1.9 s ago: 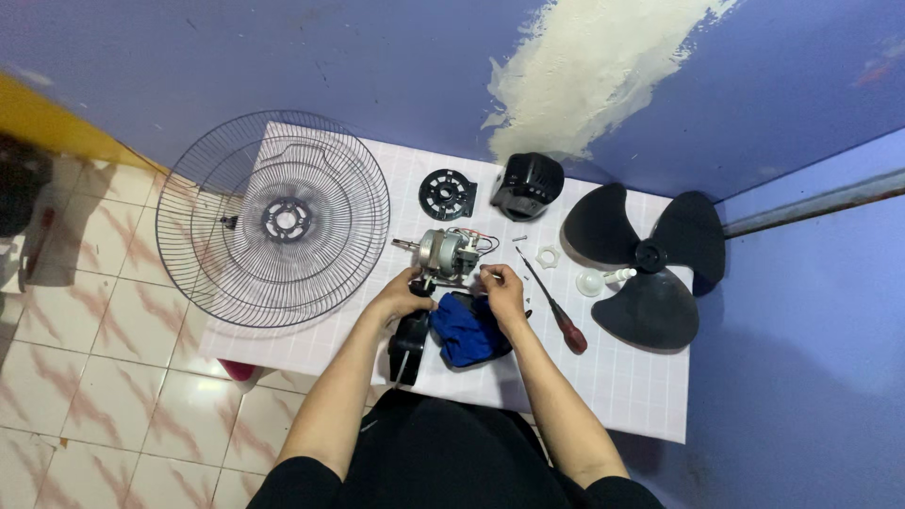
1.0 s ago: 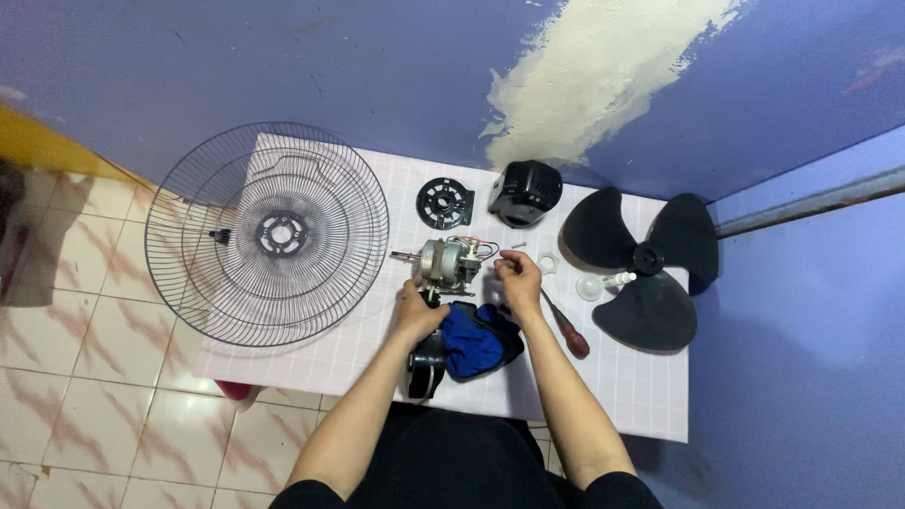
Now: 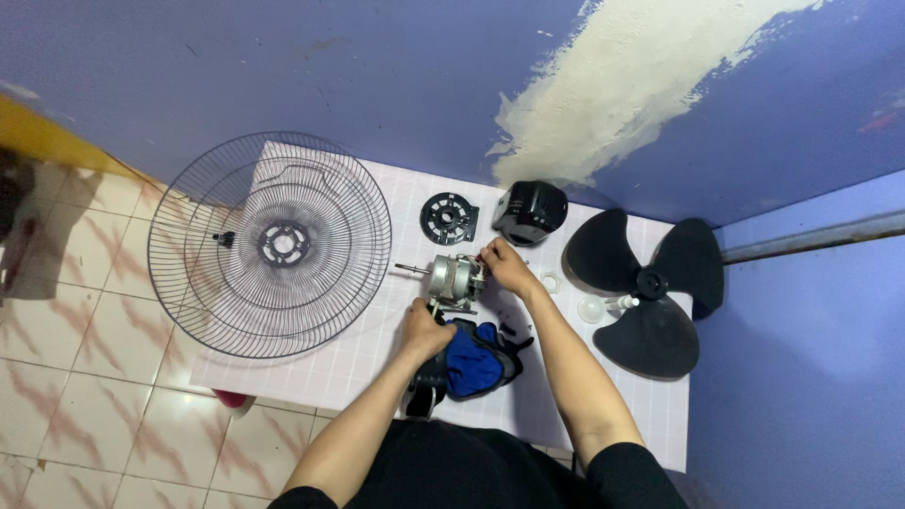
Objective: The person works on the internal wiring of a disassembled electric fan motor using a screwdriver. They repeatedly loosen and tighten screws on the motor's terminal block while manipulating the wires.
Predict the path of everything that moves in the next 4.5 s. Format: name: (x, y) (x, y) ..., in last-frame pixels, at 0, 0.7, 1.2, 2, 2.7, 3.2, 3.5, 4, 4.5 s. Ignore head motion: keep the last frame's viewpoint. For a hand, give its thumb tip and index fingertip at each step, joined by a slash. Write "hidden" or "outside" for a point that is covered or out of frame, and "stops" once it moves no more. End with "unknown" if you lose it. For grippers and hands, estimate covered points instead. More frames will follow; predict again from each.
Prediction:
fan motor with wires and black mount: (448, 283) (460, 271) (450, 280) (475, 307) (496, 302) (495, 294) stops
left hand: (452, 328)/(423, 304) (453, 318)/(430, 282) (459, 315)/(433, 280) (501, 321)/(503, 292) (525, 321)/(517, 293) (518, 320)/(506, 291) (519, 315)/(480, 281) (521, 317)/(487, 270) (513, 341)/(497, 266)
right hand: (482, 250)/(486, 257) (515, 243)/(512, 249) (532, 279)/(526, 284) (572, 329)/(562, 315) (531, 342)/(534, 334) (527, 329)/(528, 323) (528, 318)/(528, 314) (528, 317)/(531, 314) (529, 325)/(533, 317)

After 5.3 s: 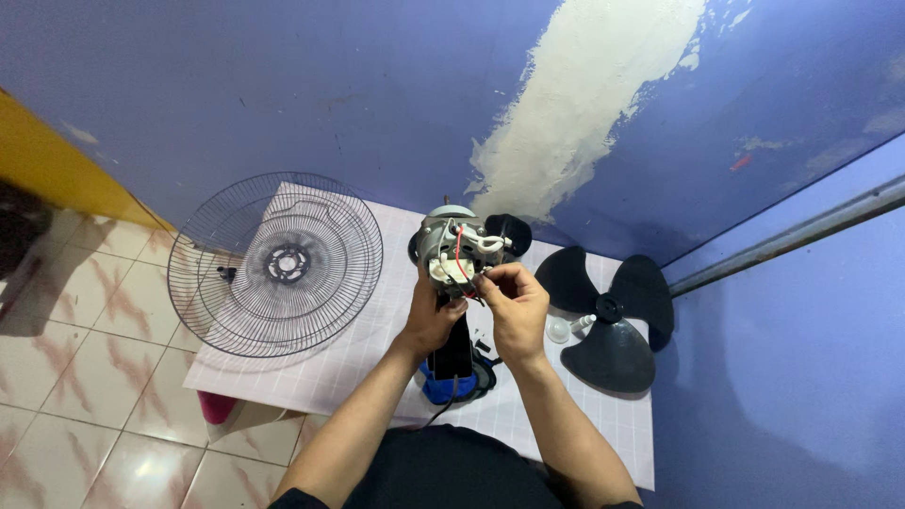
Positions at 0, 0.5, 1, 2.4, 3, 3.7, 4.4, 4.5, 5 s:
red-handled screwdriver: (549, 373) (549, 373) (549, 373) (523, 347) (569, 328) (544, 313) stops
left hand: (465, 300)/(449, 249) (465, 303)/(449, 257) (463, 302)/(453, 260) (453, 292)/(448, 277) (441, 275)/(438, 274) (443, 275)/(450, 297) (444, 277)/(450, 281) stops
right hand: (478, 280)/(485, 276) (476, 282)/(479, 276) (480, 281)/(483, 275) (529, 369)/(536, 365) (580, 344)/(611, 319) (557, 333)/(592, 319) stops

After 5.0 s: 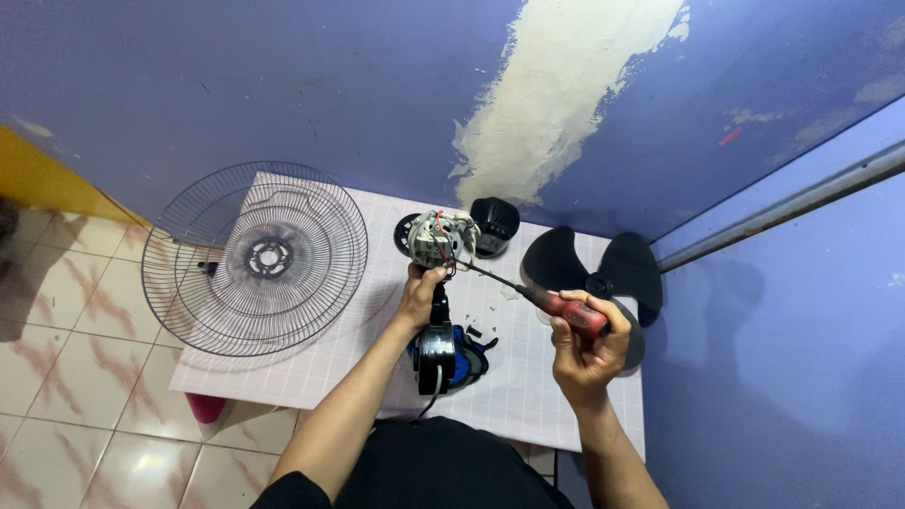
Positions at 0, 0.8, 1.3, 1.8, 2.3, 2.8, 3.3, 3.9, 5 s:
red-handled screwdriver: (549, 301) (516, 310) (511, 300) (495, 305) (507, 292) (505, 291) (504, 283) (500, 281) (495, 279)
left hand: (439, 269)/(444, 269) (442, 271)/(443, 269) (440, 273)/(444, 279) (441, 277)/(446, 283) (443, 278)/(432, 274) (443, 281)/(433, 275) (442, 281)/(429, 276) (446, 286)/(427, 278) (441, 287)/(439, 280)
right hand: (555, 320)/(589, 302) (509, 334)/(556, 337) (513, 332)/(540, 321) (504, 342)/(523, 334) (525, 316)/(542, 310) (499, 312)/(532, 303) (519, 312)/(535, 298) (498, 305)/(525, 288) (490, 299)/(518, 282)

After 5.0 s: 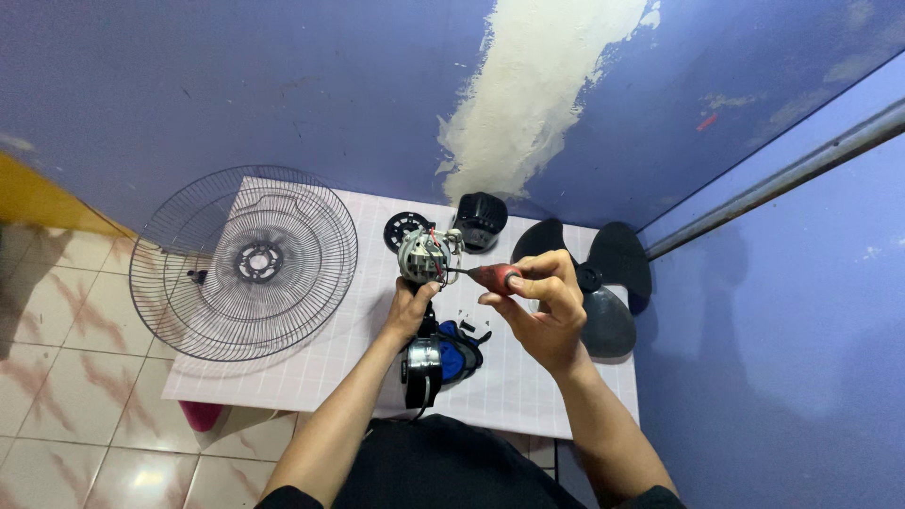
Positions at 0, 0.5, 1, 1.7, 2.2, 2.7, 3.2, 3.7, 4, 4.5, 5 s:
red-handled screwdriver: (485, 276) (485, 266) (481, 266) (481, 266) (482, 273) (484, 273) (489, 285) (496, 287) (547, 277) (525, 312) (521, 322)
left hand: (434, 286)/(431, 279) (437, 284)/(419, 277) (435, 283)/(417, 276) (432, 285)/(427, 277) (434, 285)/(417, 279) (435, 284)/(415, 277) (436, 285)/(418, 275) (435, 282)/(414, 274) (428, 288)/(407, 276) (435, 304)/(404, 289) (446, 301)/(413, 288)
right hand: (481, 296)/(508, 278) (491, 289)/(511, 268) (489, 289)/(505, 268) (500, 288)/(512, 273) (484, 289)/(504, 276) (478, 299)/(505, 277) (487, 301)/(510, 286) (490, 304)/(519, 290) (564, 290)/(585, 269) (554, 326)/(556, 321) (538, 331)/(539, 329)

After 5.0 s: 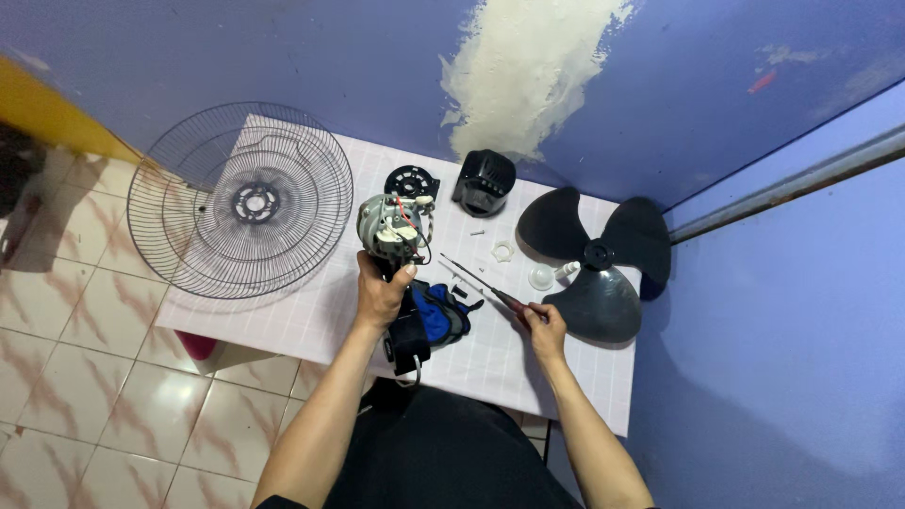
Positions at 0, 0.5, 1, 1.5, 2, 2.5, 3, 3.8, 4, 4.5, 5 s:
fan motor with wires and black mount: (392, 242) (397, 240) (398, 241) (393, 238) (389, 235) (387, 230) (390, 232) (402, 242) (404, 240) (407, 235) (408, 233)
red-handled screwdriver: (506, 298) (493, 302) (473, 296) (442, 279) stops
left hand: (412, 268)/(385, 250) (415, 270)/(393, 253) (415, 276)/(393, 254) (403, 275)/(383, 248) (396, 272)/(379, 242) (397, 264)/(378, 239) (397, 267)/(387, 239) (407, 279)/(395, 248) (409, 277)/(398, 249) (414, 270)/(401, 244) (415, 267)/(405, 237)
right hand: (527, 309)/(528, 306) (507, 311)/(516, 302) (492, 298)/(498, 292) (471, 298)/(475, 300) (479, 284)/(474, 276) (469, 268)/(472, 267) (488, 265)/(487, 258) (483, 278)/(485, 275) (483, 272)/(484, 268) (490, 267)/(490, 259) (491, 265)/(486, 251)

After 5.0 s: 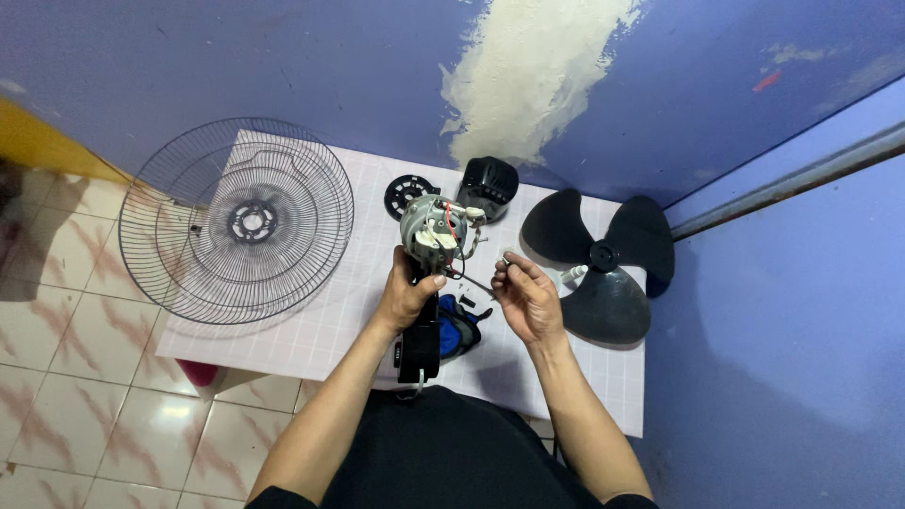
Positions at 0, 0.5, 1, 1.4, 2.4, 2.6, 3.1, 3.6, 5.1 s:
small metal screw: (503, 257) (490, 263) (476, 268) (471, 271) hidden hidden hidden hidden hidden
right hand: (515, 270)/(509, 257) (501, 275)/(493, 262) (483, 277)/(479, 265) (476, 277)/(474, 268) (468, 292)/(467, 286) (477, 288)/(477, 283) (437, 291)/(442, 284) (443, 286)/(445, 277) (509, 252)/(514, 249)

